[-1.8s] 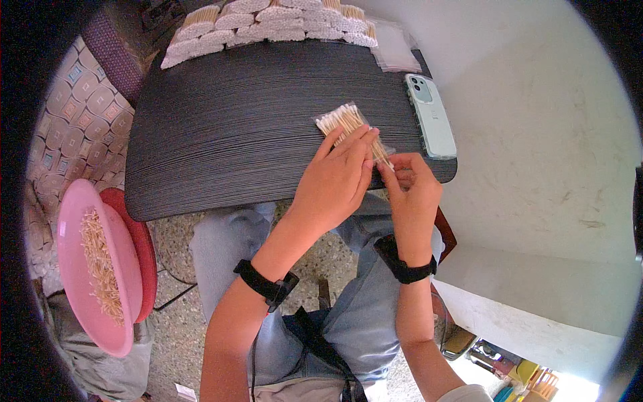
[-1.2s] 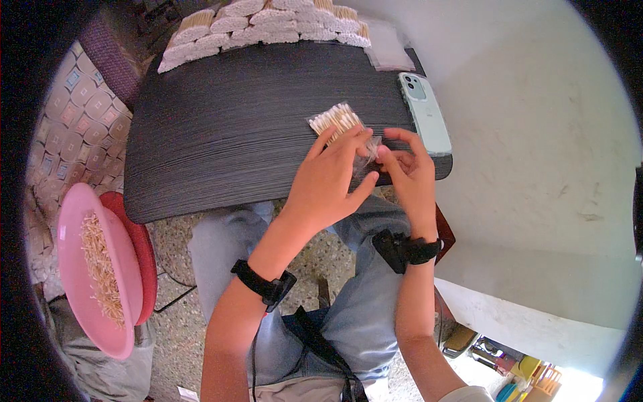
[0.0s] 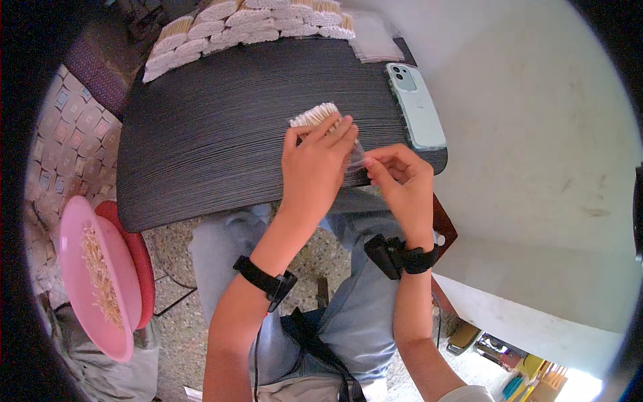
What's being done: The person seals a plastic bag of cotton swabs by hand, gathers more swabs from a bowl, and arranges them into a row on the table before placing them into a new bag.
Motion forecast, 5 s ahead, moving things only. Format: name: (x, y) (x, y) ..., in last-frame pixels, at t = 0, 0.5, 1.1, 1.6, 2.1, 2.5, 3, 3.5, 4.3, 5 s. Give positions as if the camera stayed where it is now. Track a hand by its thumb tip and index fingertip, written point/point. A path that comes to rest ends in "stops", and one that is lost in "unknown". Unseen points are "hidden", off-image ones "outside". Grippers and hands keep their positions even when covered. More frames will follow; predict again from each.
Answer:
clear plastic bag of cotton swabs: (325, 132) (325, 133) (327, 125) (278, 165) (254, 139) (260, 136) (254, 140) (254, 146) (265, 149) (265, 159)
left hand: (348, 155)/(353, 129) outside unknown
right hand: (370, 161)/(370, 157) (366, 150)/(368, 143) (363, 133)/(363, 126) (320, 111)/(315, 110) (269, 137)/(271, 114) (267, 133)/(268, 114) (269, 129)/(261, 128) (252, 137)/(249, 130) (278, 122)/(263, 120) (271, 137)/(268, 131)

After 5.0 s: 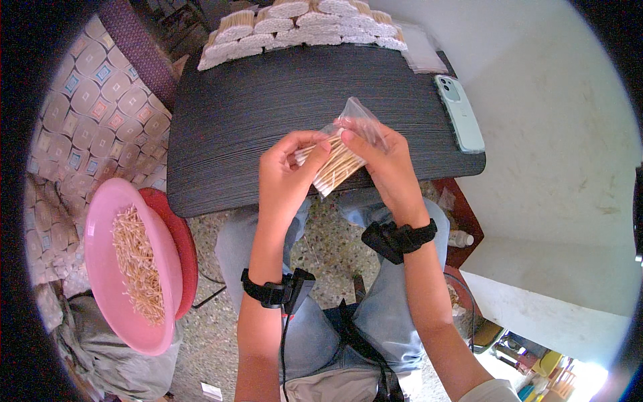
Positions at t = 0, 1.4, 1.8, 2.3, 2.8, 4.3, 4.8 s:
left hand: (328, 146)/(326, 139) (326, 141)/(325, 135) (325, 138)/(324, 130) (312, 133)/(315, 129) (313, 134)/(305, 124) (316, 138)/(315, 126) (314, 134)/(319, 134)
right hand: (348, 132)/(341, 127) (339, 140)/(339, 132) (344, 140)/(349, 146) (346, 134)/(345, 133) (340, 143)/(343, 151) (345, 138)/(340, 138) (358, 123)/(351, 136)

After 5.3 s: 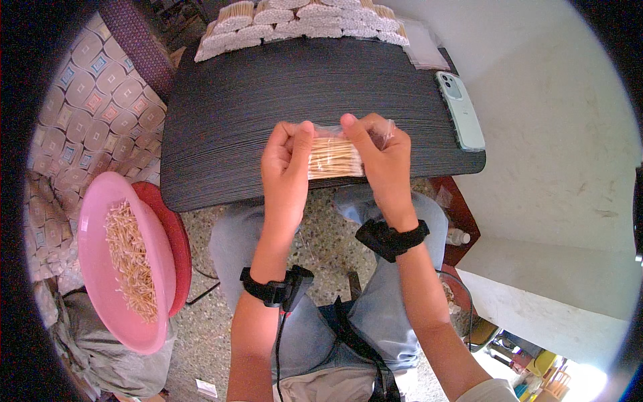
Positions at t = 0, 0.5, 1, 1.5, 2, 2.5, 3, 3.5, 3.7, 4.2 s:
clear plastic bag of cotton swabs: (337, 154) (331, 159) (320, 154) (329, 153) (326, 152) (367, 127) (376, 112) (383, 117) stops
left hand: (308, 125)/(315, 140) (300, 124)/(317, 142) (276, 120)/(299, 133) (301, 124)/(309, 133) (300, 124)/(295, 108) (297, 122)/(299, 114) (296, 133)/(300, 125) (139, 248)/(133, 231) (123, 273)/(105, 248) (169, 251)/(151, 212)
right hand: (347, 119)/(347, 142) (343, 112)/(324, 130) (339, 125)/(339, 135) (346, 128)/(345, 138) (350, 131)/(348, 130) (392, 115)/(388, 116) (397, 113)/(405, 107) (364, 108)/(363, 102) (341, 108)/(337, 105) (332, 116)/(326, 111)

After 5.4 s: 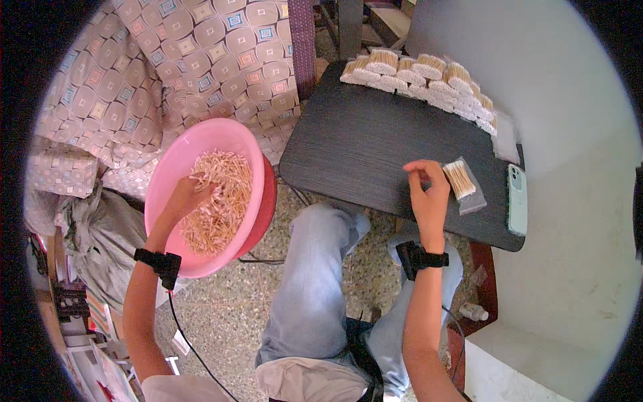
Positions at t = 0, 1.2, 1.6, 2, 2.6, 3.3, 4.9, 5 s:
handful of loose cotton swabs: (205, 194) (197, 124) (342, 106) (406, 133) stops
left hand: (212, 189)/(206, 181) (203, 135)/(201, 130) (345, 102)/(339, 100) (412, 130)/(401, 132) (404, 150)/(389, 106) (408, 149)/(391, 114) (412, 146)/(391, 114) (412, 146)/(391, 114)
right hand: (414, 173)/(411, 169) (413, 180)/(410, 175) (424, 184)/(422, 180) (433, 183)/(434, 176) (428, 183)/(426, 178) (410, 180)/(409, 177) (409, 175)/(412, 171) (409, 175)/(411, 171)

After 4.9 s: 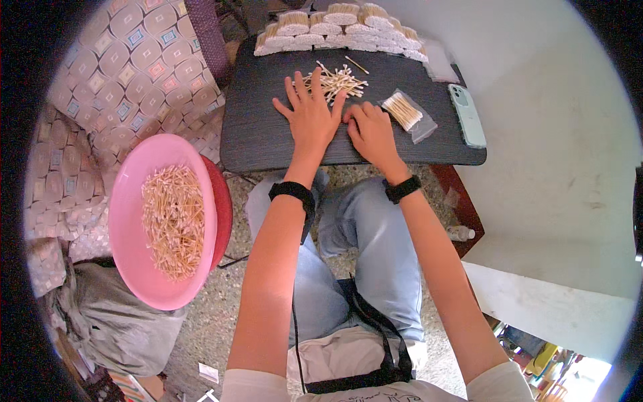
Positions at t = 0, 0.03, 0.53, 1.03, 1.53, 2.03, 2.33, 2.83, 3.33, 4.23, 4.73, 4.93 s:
handful of loose cotton swabs: (335, 82) (335, 82) (335, 82) (335, 82) (335, 82) (335, 82) (335, 82) (335, 82) (336, 84) (334, 100) (340, 108) (334, 111)
left hand: (343, 93)/(313, 70) (343, 93)/(313, 70) (340, 93)/(312, 71) (337, 92)/(312, 72) (342, 99)/(320, 78) (335, 97)/(315, 79) (327, 98)/(307, 82) (327, 101)/(305, 82) (333, 102)/(331, 82) (334, 116)/(333, 93) (339, 116)/(336, 94) (331, 115)/(330, 97)
right hand: (349, 122)/(351, 118) (349, 122)/(350, 118) (345, 122)/(348, 117) (345, 118)/(347, 116) (357, 124)/(354, 121) (351, 125)/(348, 120) (345, 127)/(344, 123) (343, 124)/(343, 120) (347, 124)/(348, 120) (342, 113)/(343, 90) (347, 114)/(344, 103) (345, 112)/(343, 105)

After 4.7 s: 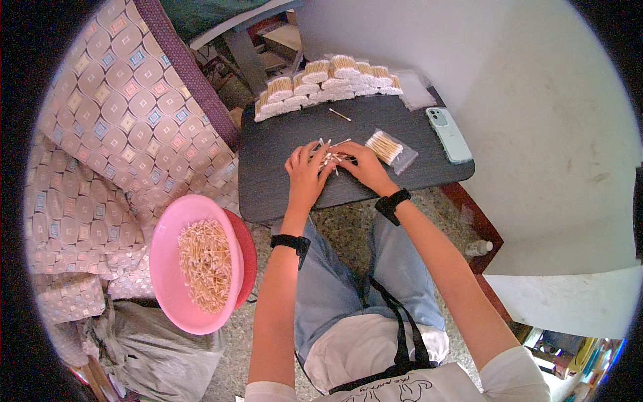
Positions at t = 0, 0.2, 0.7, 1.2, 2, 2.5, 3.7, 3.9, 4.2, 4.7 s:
handful of loose cotton swabs: (328, 158) (323, 161) (320, 159) (318, 160) (327, 151) (318, 146) (297, 139) stops
left hand: (331, 163)/(323, 145) (324, 164)/(320, 149) (319, 159)/(314, 149) (316, 157)/(310, 148) (325, 161)/(316, 142) (302, 156)/(296, 148) (322, 157)/(316, 143) (316, 157)/(316, 146) (317, 160)/(319, 154) (309, 157)/(306, 150)
right hand: (336, 161)/(332, 152) (334, 159)/(331, 154) (327, 164)/(325, 145) (330, 161)/(332, 151) (342, 147)/(343, 144) (343, 145)/(344, 144) (333, 161)/(327, 151) (333, 159)/(326, 146) (334, 159)/(326, 147) (339, 156)/(333, 150)

